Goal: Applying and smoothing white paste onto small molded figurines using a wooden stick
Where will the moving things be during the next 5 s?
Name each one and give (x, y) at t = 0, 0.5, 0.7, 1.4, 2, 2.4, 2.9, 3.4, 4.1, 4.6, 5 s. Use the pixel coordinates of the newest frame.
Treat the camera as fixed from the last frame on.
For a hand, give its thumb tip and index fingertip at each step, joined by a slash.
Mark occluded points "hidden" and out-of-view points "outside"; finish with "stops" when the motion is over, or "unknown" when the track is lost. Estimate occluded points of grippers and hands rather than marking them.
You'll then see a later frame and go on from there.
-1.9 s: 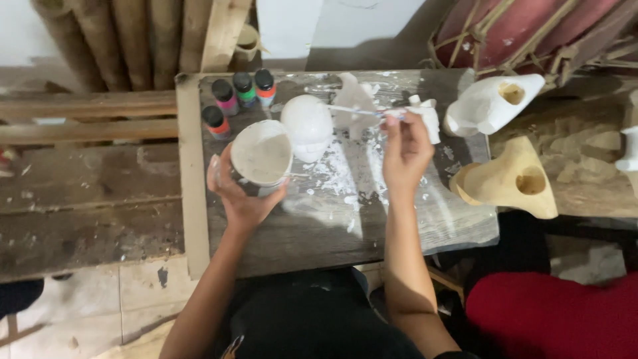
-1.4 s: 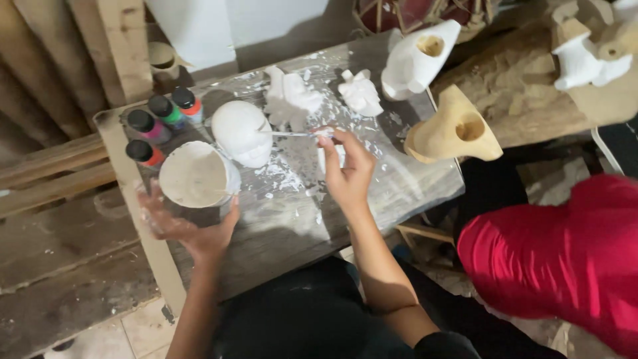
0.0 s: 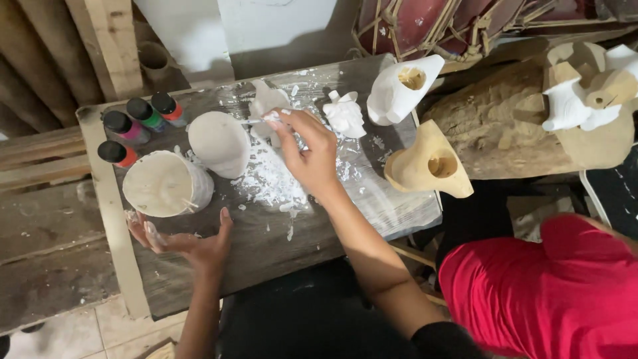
thin paste-covered brush: (261, 121) (255, 117) (256, 117) (263, 127) (267, 141) (265, 128) (265, 143) (267, 135) (255, 141) (239, 172) (224, 176)
left hand: (224, 205)/(137, 220) (219, 205)/(151, 224) (218, 201)/(148, 223) (216, 203)/(148, 223) (217, 204)/(150, 224) (216, 204)/(152, 224) (217, 206)/(154, 224) (215, 207)/(143, 224) (216, 214)/(143, 225) (204, 217)/(131, 224) (202, 219)/(128, 224)
right hand: (271, 120)/(269, 118) (275, 118)/(274, 110) (281, 114)/(276, 108) (294, 124)/(287, 121) (294, 139)/(289, 134) (293, 124)/(286, 118) (294, 137)/(287, 132) (294, 135)/(289, 128) (283, 144)/(279, 139) (267, 178)/(266, 177) (254, 179)/(250, 179)

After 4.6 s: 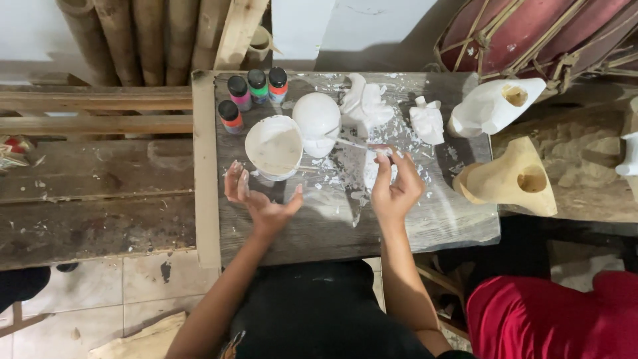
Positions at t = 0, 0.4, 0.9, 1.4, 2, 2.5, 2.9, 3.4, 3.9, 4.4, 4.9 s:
white plastic paste cup: (274, 148) (274, 148) (274, 148) (274, 148) (274, 148) (274, 148) (274, 148) (274, 148) (284, 159) (365, 185) (382, 203)
thin paste-covered brush: (357, 145) (346, 145) (361, 145) (368, 143) (359, 157) (359, 156) (361, 162) (364, 168) (415, 176) (414, 195) (426, 208)
left hand: (300, 183)/(247, 173) (298, 184)/(246, 172) (296, 186)/(245, 172) (298, 185)/(244, 171) (299, 182)/(246, 170) (299, 180)/(244, 172) (301, 181)/(244, 173) (300, 179)/(243, 172) (312, 181)/(246, 166) (372, 195)/(353, 184) (390, 217)/(369, 225)
right hand: (382, 154)/(381, 153) (374, 152)/(370, 152) (389, 156)/(385, 154) (394, 154)/(391, 151) (378, 162)/(375, 161) (380, 162)/(376, 160) (380, 170)/(376, 169) (385, 175)/(382, 172) (451, 181)/(452, 181) (425, 202)/(425, 203) (438, 210)/(427, 213)

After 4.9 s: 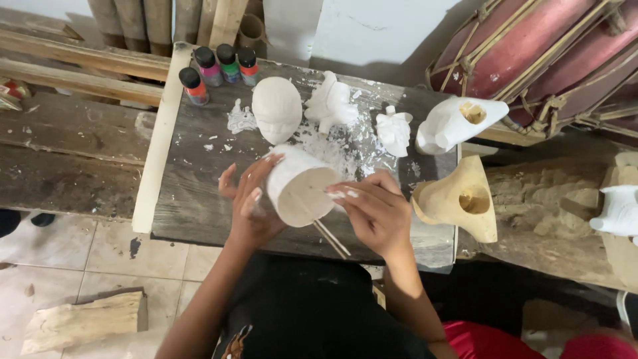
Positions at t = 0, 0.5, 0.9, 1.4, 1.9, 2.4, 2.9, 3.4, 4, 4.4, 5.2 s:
white plastic paste cup: (299, 185) (262, 169) (231, 151) (226, 146) (220, 139) stops
thin paste-covered brush: (327, 190) (340, 128) (320, 82) (310, 61) (307, 66) (312, 81) (314, 77) (317, 89) (323, 103) (322, 89) (318, 109)
left hand: (308, 204)/(257, 192) (279, 193)/(205, 161) (251, 179)/(185, 141) (241, 174)/(189, 129) (235, 163)/(164, 122) (231, 165)/(155, 118) (230, 170)/(155, 122) (234, 171)/(162, 121) (234, 172)/(169, 125) stops
right hand: (339, 195)/(328, 196) (383, 122)/(380, 122) (353, 72)/(353, 74) (339, 46)/(337, 49) (341, 53)/(341, 56) (343, 72)/(342, 72) (346, 70)/(346, 72) (350, 86)/(347, 83) (354, 101)/(352, 103) (356, 87)/(352, 87) (353, 111)/(350, 110)

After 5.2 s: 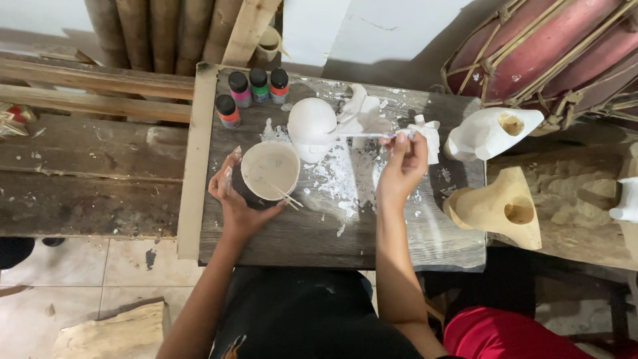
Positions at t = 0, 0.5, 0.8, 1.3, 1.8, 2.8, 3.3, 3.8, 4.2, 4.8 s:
thin paste-covered brush: (369, 135) (359, 139) (360, 126) (355, 137) (343, 106) (326, 130) (323, 127) (347, 130) (365, 130) (373, 130)
right hand: (406, 136)/(402, 135) (397, 136)/(391, 131) (397, 125)/(393, 121) (391, 133)/(388, 130) (378, 100)/(371, 97) (358, 127)/(352, 122) (353, 125)/(348, 119) (381, 127)/(375, 124) (401, 127)/(398, 125) (404, 124)/(400, 121)

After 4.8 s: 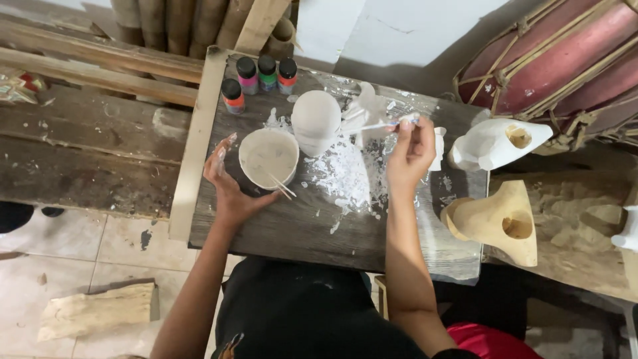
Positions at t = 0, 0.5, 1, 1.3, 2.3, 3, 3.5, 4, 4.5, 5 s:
white plastic paste cup: (268, 159) (271, 161) (270, 160) (268, 159) (344, 182) (310, 171) (291, 169) (288, 170) stops
thin paste-covered brush: (377, 126) (386, 134) (386, 116) (372, 143) (366, 185) (410, 136) (386, 111) (386, 127) (388, 129) (379, 144)
left hand: (286, 188)/(221, 147) (289, 191)/(227, 151) (291, 194)/(235, 155) (289, 194)/(234, 154) (341, 182)/(315, 195) (326, 199)/(264, 179) (316, 198)/(270, 168) (310, 197)/(254, 171) (306, 197)/(245, 183) (305, 201)/(248, 183)
right hand: (408, 122)/(405, 119) (411, 136)/(406, 130) (418, 121)/(414, 117) (401, 150)/(396, 144) (382, 200)/(378, 198) (456, 138)/(453, 137) (423, 108)/(419, 106) (415, 137)/(409, 131) (419, 139)/(413, 133) (408, 152)/(404, 148)

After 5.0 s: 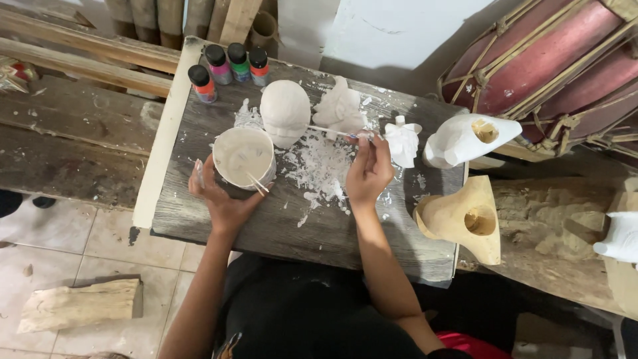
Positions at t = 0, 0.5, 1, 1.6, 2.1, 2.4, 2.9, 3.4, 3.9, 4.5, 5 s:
white plastic paste cup: (244, 159) (245, 157) (244, 158) (238, 156) (229, 139) (255, 171) (267, 177) (250, 171) (257, 169) stops
thin paste-covered brush: (339, 133) (346, 117) (326, 139) (353, 150) (368, 215) (289, 180) (298, 186) (271, 169) (245, 152) stops
left hand: (267, 191)/(205, 167) (267, 189)/(211, 162) (268, 189)/(212, 162) (260, 189)/(198, 159) (246, 175)/(196, 129) (256, 196)/(234, 148) (262, 209)/(219, 160) (258, 203)/(215, 149) (257, 207)/(197, 167) (257, 220)/(197, 194) (248, 220)/(186, 203)
right hand: (365, 141)/(361, 136) (368, 122)/(363, 118) (350, 151)/(346, 147) (381, 163)/(377, 158) (380, 235)/(387, 232) (293, 182)/(288, 176) (301, 186)/(301, 178) (416, 197)/(412, 203) (509, 132)/(515, 124) (482, 129)/(483, 129) (499, 133)/(479, 131)

